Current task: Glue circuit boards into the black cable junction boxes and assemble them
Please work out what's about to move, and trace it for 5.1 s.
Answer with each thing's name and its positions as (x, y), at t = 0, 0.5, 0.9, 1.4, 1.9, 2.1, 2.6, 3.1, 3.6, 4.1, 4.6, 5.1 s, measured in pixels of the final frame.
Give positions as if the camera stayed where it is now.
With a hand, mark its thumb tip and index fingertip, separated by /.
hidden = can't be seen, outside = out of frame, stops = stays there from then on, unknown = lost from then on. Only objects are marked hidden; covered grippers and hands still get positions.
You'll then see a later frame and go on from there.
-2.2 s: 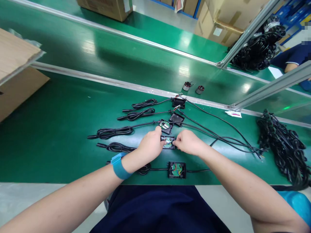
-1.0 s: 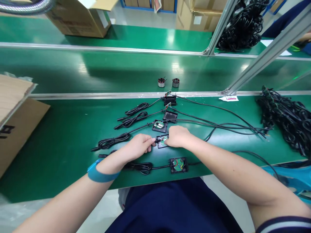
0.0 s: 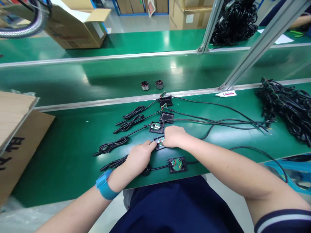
black junction box with circuit board and cables: (160, 143) (161, 143) (160, 143) (163, 150) stops
left hand: (150, 148)/(153, 150) (161, 142)/(151, 148) (157, 146)/(153, 147) (154, 140)/(150, 141) (146, 127)/(145, 126) (147, 123)/(145, 121) (151, 123)/(149, 124) (154, 127)/(150, 123) (155, 130)/(152, 125) (155, 132)/(153, 128) stops
right hand: (164, 142)/(166, 138) (162, 144)/(166, 137) (162, 145)/(165, 136) (170, 122)/(168, 121) (167, 127)/(167, 130) (166, 127)/(166, 133) (165, 135)/(166, 138) (164, 135)/(164, 136) (164, 133)/(165, 136) (169, 131)/(168, 133) (162, 129)/(168, 133) (163, 129)/(169, 132)

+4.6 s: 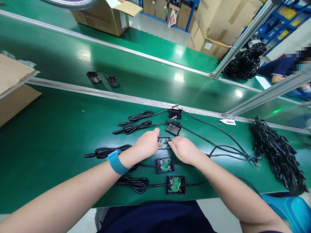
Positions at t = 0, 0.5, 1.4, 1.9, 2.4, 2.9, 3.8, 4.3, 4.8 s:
black junction box with circuit board and cables: (164, 143) (164, 144) (164, 144) (163, 145) (162, 145) (162, 147) (159, 147) (161, 151) (161, 151)
left hand: (160, 144)/(159, 138) (160, 144)/(159, 138) (160, 145)/(159, 138) (157, 143)/(151, 147) (158, 142)/(153, 146) (161, 145)/(153, 148) (158, 145)/(150, 148) (164, 142)/(158, 141) (170, 125)/(167, 122)
right hand: (170, 143)/(172, 148) (169, 143)/(174, 147) (164, 148)/(171, 142) (165, 146)/(169, 139) (165, 147)/(168, 140) (165, 148)/(168, 142) (157, 147)/(166, 139) (170, 136)/(173, 135) (183, 125)/(179, 124)

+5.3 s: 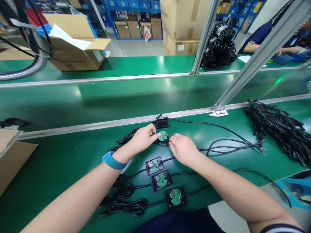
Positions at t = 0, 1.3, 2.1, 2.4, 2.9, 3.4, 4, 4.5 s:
black junction box with circuit board and cables: (162, 138) (163, 140) (164, 142) (165, 142) (163, 144) (163, 145) (163, 143) (163, 142)
left hand: (161, 134)/(155, 135) (161, 140)/(157, 137) (162, 143)/(158, 138) (162, 143)/(158, 138) (163, 143)/(159, 140) stops

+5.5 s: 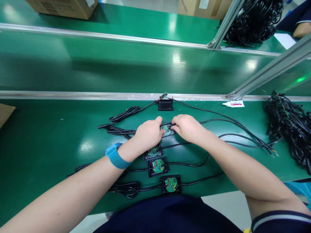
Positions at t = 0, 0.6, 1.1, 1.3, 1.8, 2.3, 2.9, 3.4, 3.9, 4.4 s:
black junction box with circuit board and cables: (167, 130) (167, 130) (168, 130) (167, 130) (163, 132) stops
left hand: (164, 131)/(161, 126) (164, 132)/(160, 126) (164, 132)/(161, 126) (164, 131)/(160, 126) (164, 138)/(161, 130) (162, 137)/(162, 128) (158, 137)/(156, 126) (157, 131)/(155, 137) (157, 132)/(156, 138) (156, 132)/(153, 139)
right hand: (172, 127)/(174, 128) (172, 125)/(178, 132) (171, 129)/(174, 128) (171, 129)/(173, 126) (166, 131)/(168, 133) (164, 132)/(165, 132) (165, 130)/(167, 130) (164, 130)/(166, 130) (165, 131)/(166, 131) (164, 135)/(164, 128)

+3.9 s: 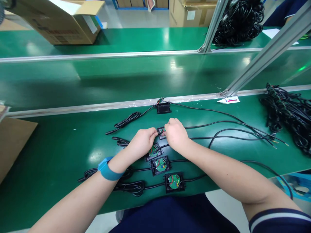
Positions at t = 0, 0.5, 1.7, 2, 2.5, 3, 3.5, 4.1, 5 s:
left hand: (157, 133)/(157, 138) (157, 134)/(154, 140) (162, 140)/(162, 135) (163, 140)/(163, 135) (163, 140)/(162, 136) (153, 123)/(151, 115) (154, 103)/(153, 102) (159, 108)/(156, 108) (162, 109)/(159, 105)
right hand: (164, 131)/(166, 132) (164, 135)/(163, 129) (168, 133)/(167, 133) (168, 133)/(167, 135) (167, 132)/(166, 131) (180, 110)/(178, 105) (171, 102)/(171, 104) (173, 107)/(173, 111) (169, 107)/(173, 112)

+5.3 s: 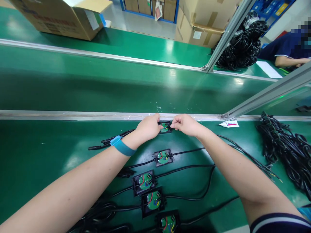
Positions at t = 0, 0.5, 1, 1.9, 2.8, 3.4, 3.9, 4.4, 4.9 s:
black junction box with circuit board and cables: (165, 127) (165, 130) (166, 130) (164, 131) (162, 133) (161, 132) (163, 132) (165, 134) (165, 134)
left hand: (161, 127)/(159, 123) (161, 128)/(159, 123) (161, 129)/(160, 125) (162, 130)/(160, 125) (155, 130)/(154, 135) (153, 132)/(154, 134) (156, 136)/(160, 126) (161, 171)/(159, 162) (160, 166)/(162, 160)
right hand: (171, 127)/(173, 129) (173, 126)/(173, 131) (176, 128)/(174, 134) (170, 136)/(164, 135) (166, 137)/(159, 130) (166, 137)/(159, 133) (167, 137)/(162, 131) (163, 161)/(166, 160) (167, 156)/(163, 158)

